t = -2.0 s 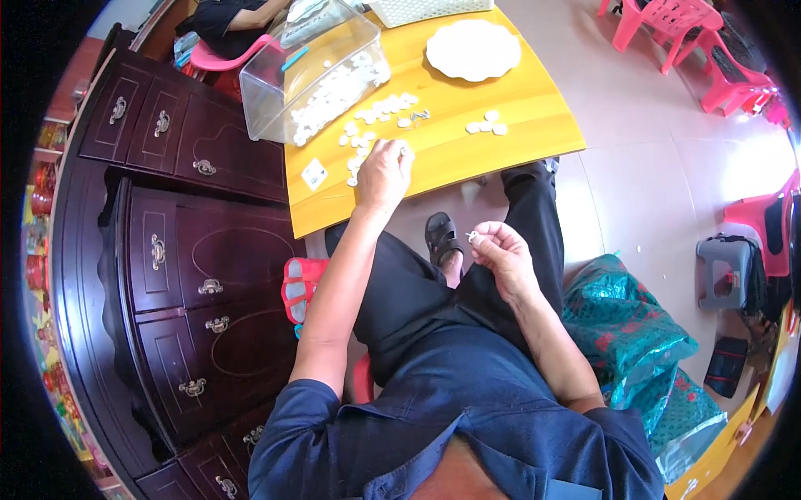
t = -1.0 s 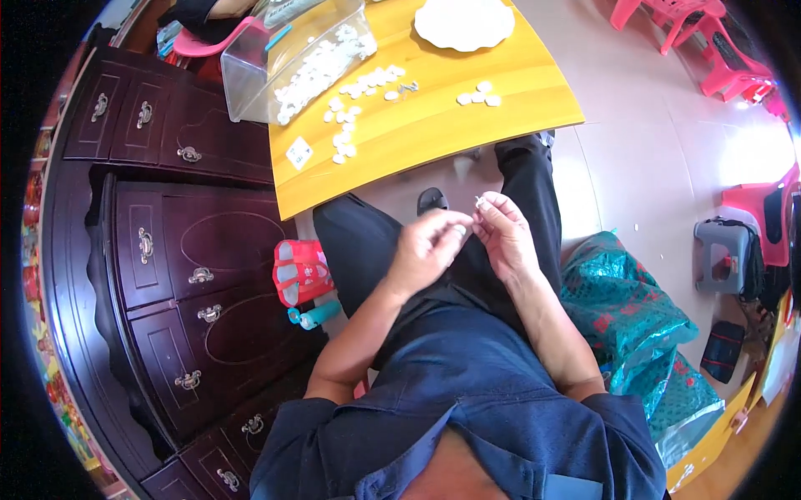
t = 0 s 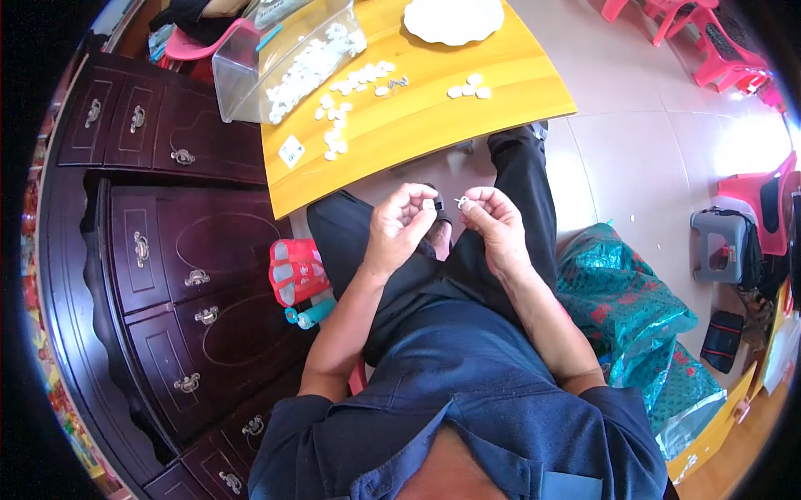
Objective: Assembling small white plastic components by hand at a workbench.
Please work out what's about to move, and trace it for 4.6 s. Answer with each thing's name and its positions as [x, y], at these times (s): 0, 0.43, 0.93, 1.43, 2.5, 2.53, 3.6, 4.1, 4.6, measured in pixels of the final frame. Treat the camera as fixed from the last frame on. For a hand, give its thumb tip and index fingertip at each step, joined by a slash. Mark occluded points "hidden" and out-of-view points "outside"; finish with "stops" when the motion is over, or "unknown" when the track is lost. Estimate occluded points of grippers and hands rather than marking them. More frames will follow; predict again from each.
white plastic cap: [428, 204] [432, 202] [435, 206] [429, 205] [444, 205] [444, 205] [447, 208] [447, 209] [438, 201]
left hand: [432, 209]/[434, 195] [433, 205]/[435, 201] [438, 209]/[442, 198] [432, 211]/[435, 195] [442, 212]/[445, 197] [442, 212]/[445, 197] [445, 212]/[449, 201] [446, 214]/[451, 201] [458, 220]/[456, 187]
right hand: [467, 204]/[467, 196] [467, 201]/[467, 194] [468, 201]/[469, 192] [460, 204]/[459, 199] [461, 208]/[461, 200] [461, 208]/[461, 200] [461, 210]/[460, 207] [457, 209]/[455, 206] [457, 201]/[451, 204]

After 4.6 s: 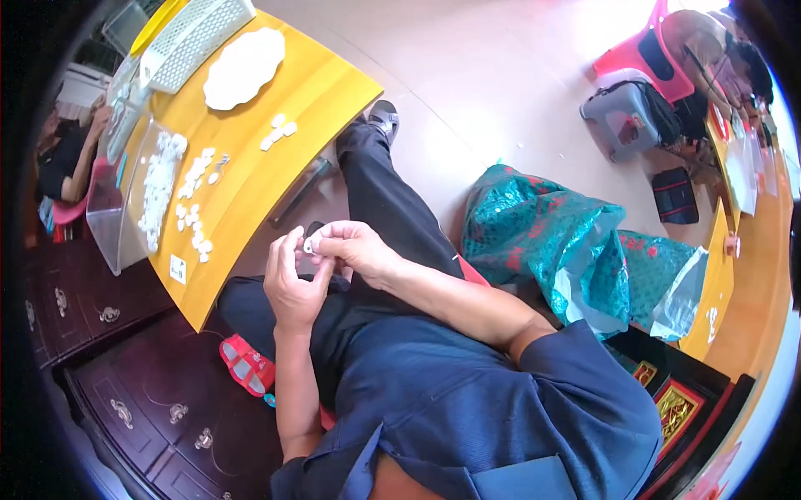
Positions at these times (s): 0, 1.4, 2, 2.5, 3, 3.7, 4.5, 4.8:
white plastic cap: [308, 246] [319, 245] [314, 248] [316, 247] [293, 209] [264, 157] stops
left hand: [326, 256]/[305, 230] [323, 248]/[312, 233] [319, 251]/[309, 237] [320, 249]/[314, 239] [262, 199]/[260, 200] [229, 192]/[219, 177] [236, 198]/[234, 204] [279, 244]/[272, 244]
right hand: [313, 241]/[311, 247] [328, 237]/[323, 244] [323, 238]/[322, 248] [323, 237]/[322, 248] [328, 218]/[325, 221] [445, 329]/[461, 317] [169, 248]/[182, 253] [223, 199]/[227, 195]

